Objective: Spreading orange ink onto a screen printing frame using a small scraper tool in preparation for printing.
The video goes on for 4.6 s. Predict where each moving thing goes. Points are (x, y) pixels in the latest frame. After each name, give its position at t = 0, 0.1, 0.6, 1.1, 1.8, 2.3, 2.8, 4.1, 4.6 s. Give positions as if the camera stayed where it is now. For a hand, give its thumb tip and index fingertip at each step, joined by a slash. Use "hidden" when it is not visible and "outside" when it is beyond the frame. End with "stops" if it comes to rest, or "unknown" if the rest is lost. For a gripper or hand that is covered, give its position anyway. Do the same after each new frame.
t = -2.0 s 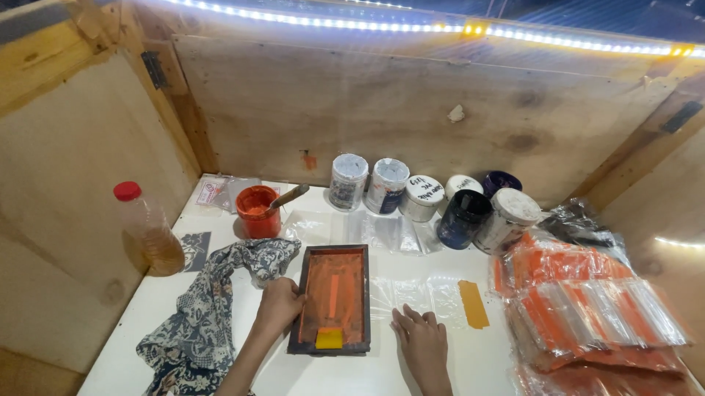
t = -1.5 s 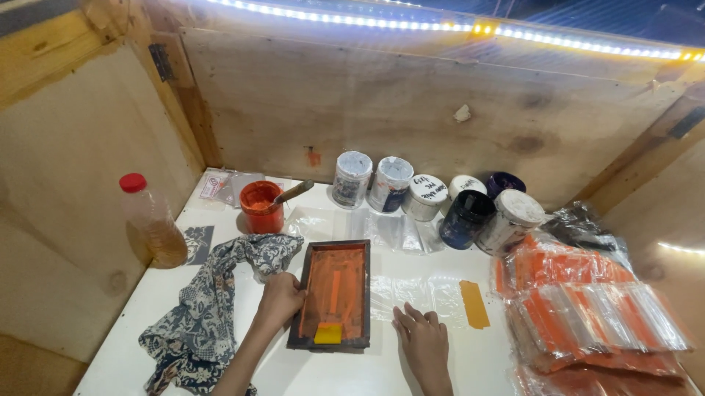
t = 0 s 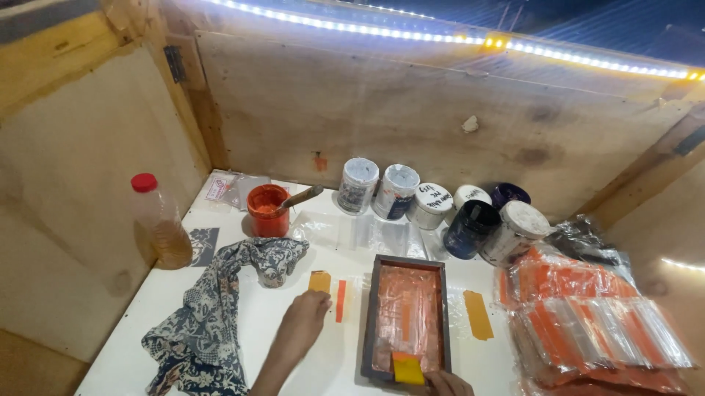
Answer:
dark wooden screen printing frame with orange ink: (407, 320) (402, 315) (386, 312) (382, 312) (380, 311) stops
small yellow scraper: (408, 369) (403, 360) (391, 353) (386, 353) (383, 352) (384, 352) (383, 351) (377, 332) (377, 288)
left hand: (328, 301)/(327, 313) (323, 300)/(311, 308) (319, 301)/(331, 297) (312, 303)/(326, 299) (312, 303)/(327, 300) (313, 302)/(329, 297) (339, 298)/(338, 286) (351, 356)/(354, 295) (351, 355)/(355, 286)
right hand: (420, 385)/(426, 374) (422, 384)/(421, 364) (403, 368)/(404, 355) (399, 361)/(408, 357) (396, 373)/(398, 352) (397, 371)/(400, 356) (397, 371)/(400, 354) (380, 346)/(377, 337) (384, 286)/(378, 283)

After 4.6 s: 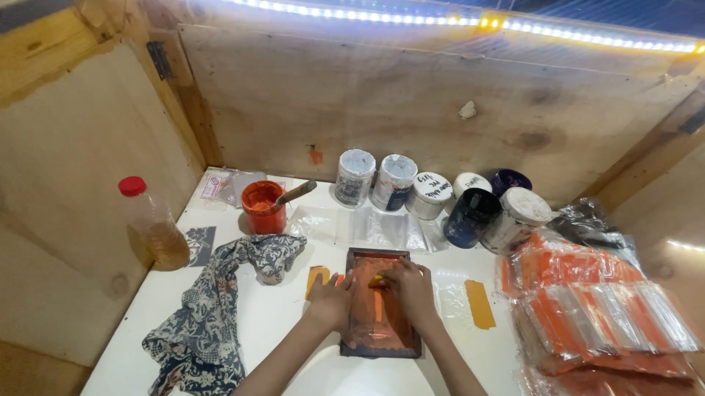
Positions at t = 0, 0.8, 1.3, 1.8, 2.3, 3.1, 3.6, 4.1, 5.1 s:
small yellow scraper: (379, 280) (383, 273) (387, 314) (377, 277) (383, 279) (381, 323) (383, 328) (378, 328) (379, 283)
right hand: (386, 279)/(379, 275) (388, 272)/(384, 270) (393, 324)/(390, 311) (383, 279)/(375, 268) (386, 281)/(382, 279) (385, 336)/(385, 321) (385, 339)/(389, 328) (382, 340)/(381, 325) (379, 290)/(374, 285)

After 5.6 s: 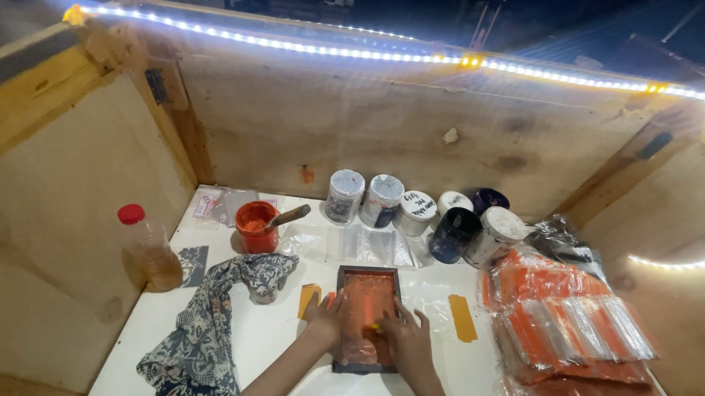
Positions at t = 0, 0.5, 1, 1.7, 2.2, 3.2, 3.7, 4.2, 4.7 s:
small yellow scraper: (377, 327) (366, 305) (370, 343) (375, 279) (376, 327) (371, 325) (368, 307) (368, 347) (371, 350)
left hand: (345, 367)/(347, 300) (345, 366)/(348, 305) (349, 365)/(350, 297) (342, 340)/(350, 306) (346, 370)/(348, 300) (349, 371)/(350, 304) (348, 369)/(349, 302) (348, 369)/(348, 301) (347, 344)/(348, 303)
right hand: (375, 336)/(377, 327) (363, 311)/(364, 304) (379, 348)/(372, 340) (377, 280)/(375, 276) (381, 339)/(378, 326) (384, 329)/(375, 322) (368, 313)/(366, 309) (366, 357)/(371, 349) (370, 366)/(371, 345)

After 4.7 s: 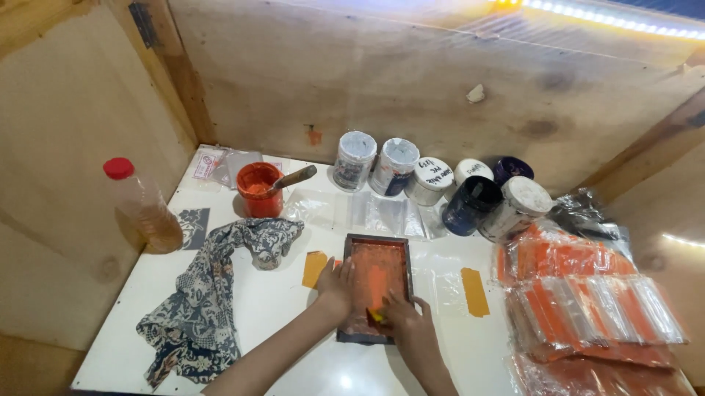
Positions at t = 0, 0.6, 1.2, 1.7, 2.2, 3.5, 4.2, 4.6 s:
small yellow scraper: (377, 316) (380, 273) (381, 294) (381, 294) (384, 274) (382, 262) (387, 270) (380, 297)
left hand: (352, 309)/(354, 269) (348, 336)/(356, 268) (351, 336)/(357, 267) (352, 337)/(357, 268) (353, 337)/(357, 268) (363, 338)/(351, 325) (362, 336)/(350, 319) (366, 339)/(353, 323)
right hand: (376, 331)/(377, 311) (380, 280)/(380, 273) (384, 308)/(383, 290) (385, 308)/(384, 289) (393, 275)/(387, 270) (382, 268)/(382, 266) (394, 274)/(389, 262) (389, 306)/(383, 292)

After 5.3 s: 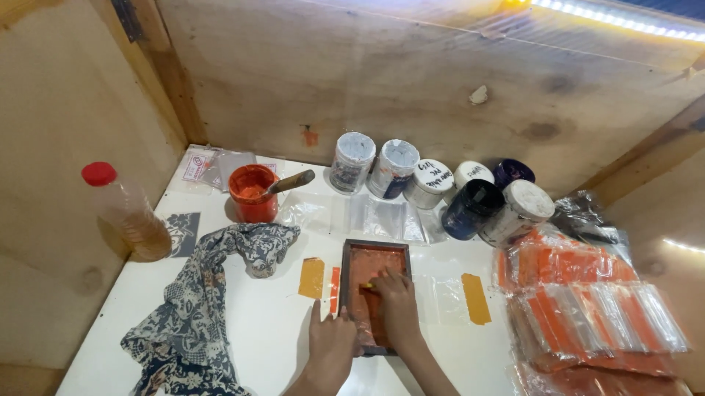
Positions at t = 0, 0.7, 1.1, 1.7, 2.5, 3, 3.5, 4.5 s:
small yellow scraper: (368, 285) (380, 266) (378, 309) (371, 295) (376, 277) (373, 326) (385, 273) (376, 271)
left hand: (360, 350)/(348, 332) (361, 349)/(343, 315) (363, 349)/(345, 315) (361, 354)/(359, 335) (359, 351)/(350, 340) stops
right hand: (373, 295)/(369, 282) (391, 269)/(385, 264) (376, 322)/(378, 307) (378, 305)/(372, 294) (383, 283)/(375, 274) (378, 339)/(376, 322) (388, 278)/(384, 270) (386, 275)/(382, 267)

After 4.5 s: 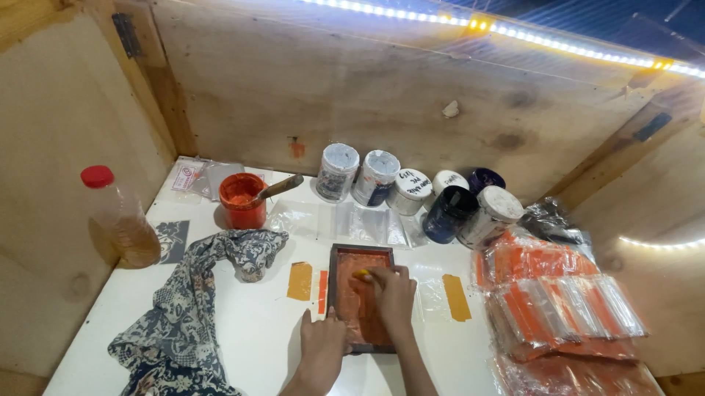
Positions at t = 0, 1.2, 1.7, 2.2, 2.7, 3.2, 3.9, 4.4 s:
dark wooden screen printing frame with orange ink: (361, 298) (363, 300) (363, 299) (367, 300) (368, 298) (375, 294) (413, 303) (409, 302)
small yellow scraper: (362, 273) (361, 285) (359, 331) (365, 336) (365, 333) (382, 332) (411, 341) (406, 340)
left hand: (348, 348)/(340, 339) (343, 347)/(338, 336) (344, 346)/(331, 315) (292, 330)/(308, 296) (298, 321)/(311, 294) (296, 325)/(312, 296) (289, 326)/(311, 298) (287, 328)/(312, 298)
right hand: (373, 276)/(368, 269) (369, 298)/(362, 284) (371, 339)/(363, 325) (343, 359)/(352, 334) (338, 347)/(353, 332) (360, 349)/(371, 333) (385, 356)/(396, 342) (382, 358)/(393, 340)

